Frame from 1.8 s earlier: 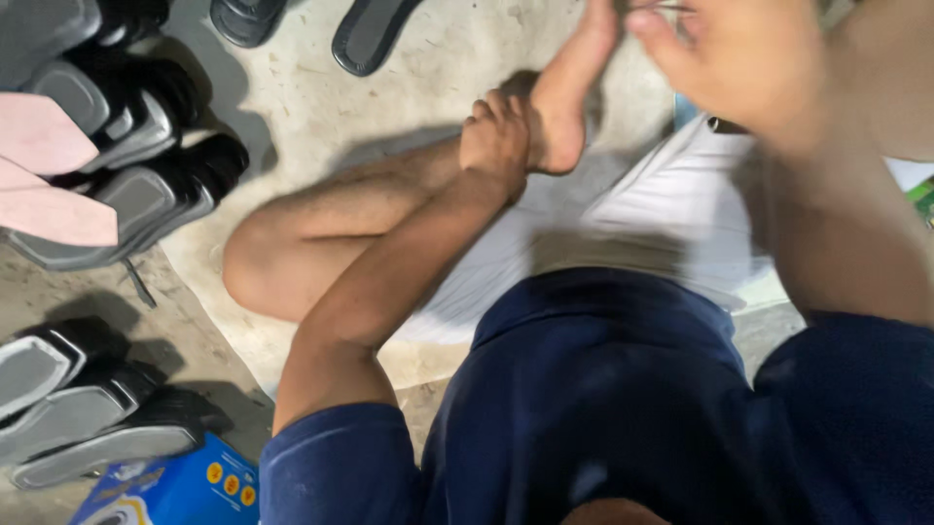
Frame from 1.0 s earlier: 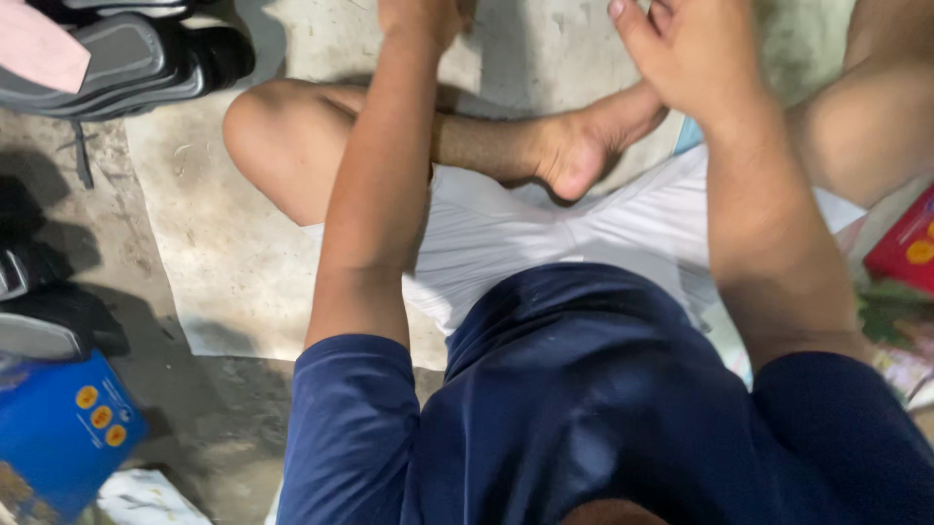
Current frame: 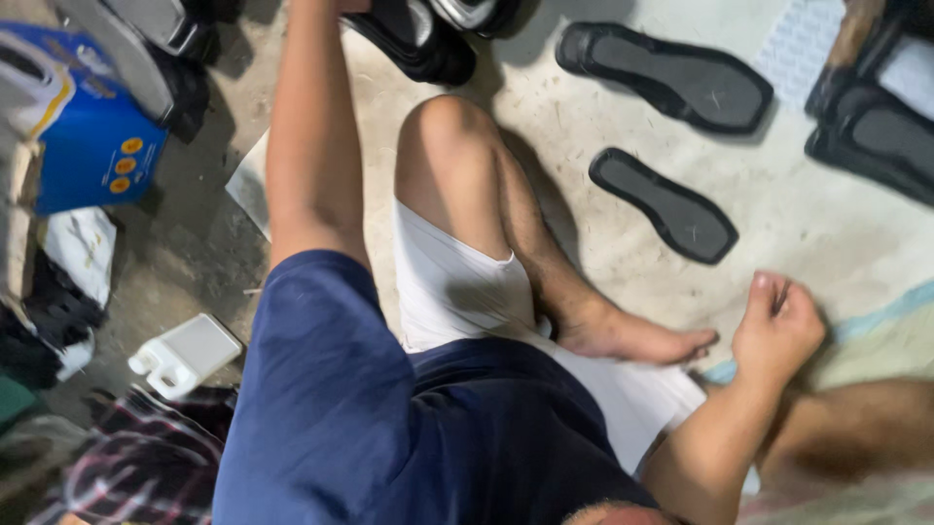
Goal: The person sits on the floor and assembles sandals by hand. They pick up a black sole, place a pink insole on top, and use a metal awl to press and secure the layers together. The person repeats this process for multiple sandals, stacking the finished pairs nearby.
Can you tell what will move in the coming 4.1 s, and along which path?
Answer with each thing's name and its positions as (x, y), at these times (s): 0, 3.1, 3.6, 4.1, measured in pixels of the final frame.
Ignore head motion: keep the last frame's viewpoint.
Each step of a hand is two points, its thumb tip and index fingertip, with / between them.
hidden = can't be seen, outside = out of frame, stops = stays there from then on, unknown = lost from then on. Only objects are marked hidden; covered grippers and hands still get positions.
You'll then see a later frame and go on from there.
flat black sole: (664, 206) (619, 170) (630, 195) (639, 216)
pink insole: hidden (617, 165) (644, 198) (666, 227)
left hand: outside (604, 146)/(611, 132) unknown

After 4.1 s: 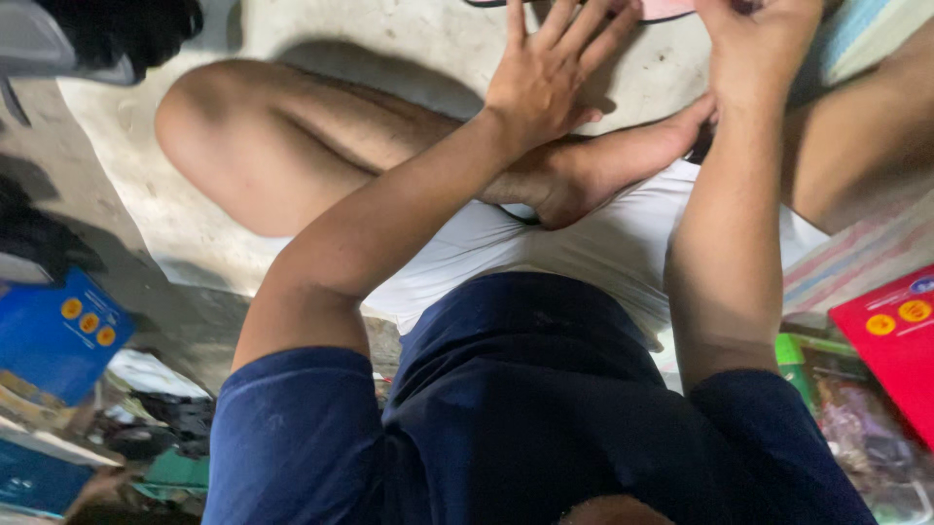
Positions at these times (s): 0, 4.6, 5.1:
pink insole: (628, 6) (658, 10) (569, 6)
left hand: (597, 116)/(629, 5) (589, 70)/outside (589, 97)/(646, 4)

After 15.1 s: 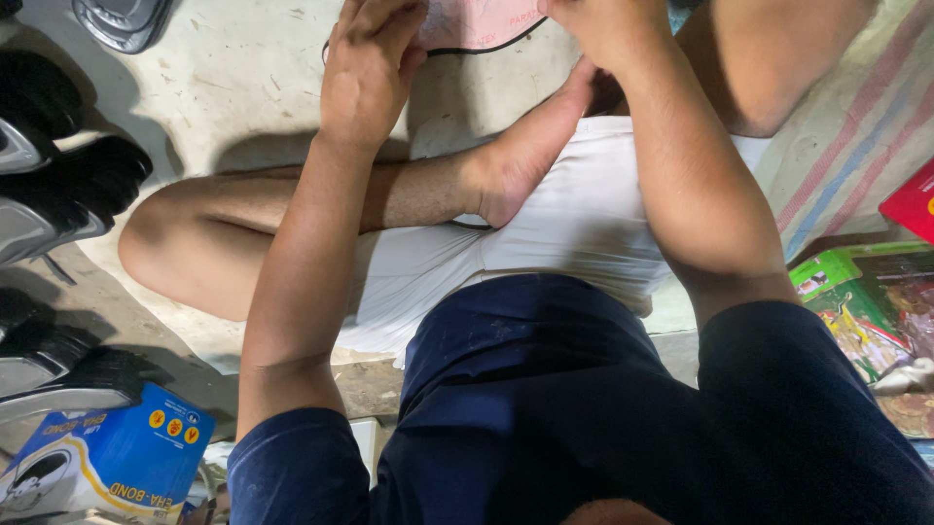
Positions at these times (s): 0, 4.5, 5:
flat black sole: (452, 38) outside (465, 17)
pink insole: (464, 20) outside (463, 7)
left hand: (411, 54)/(421, 6) (482, 77)/(480, 15) (484, 85)/outside

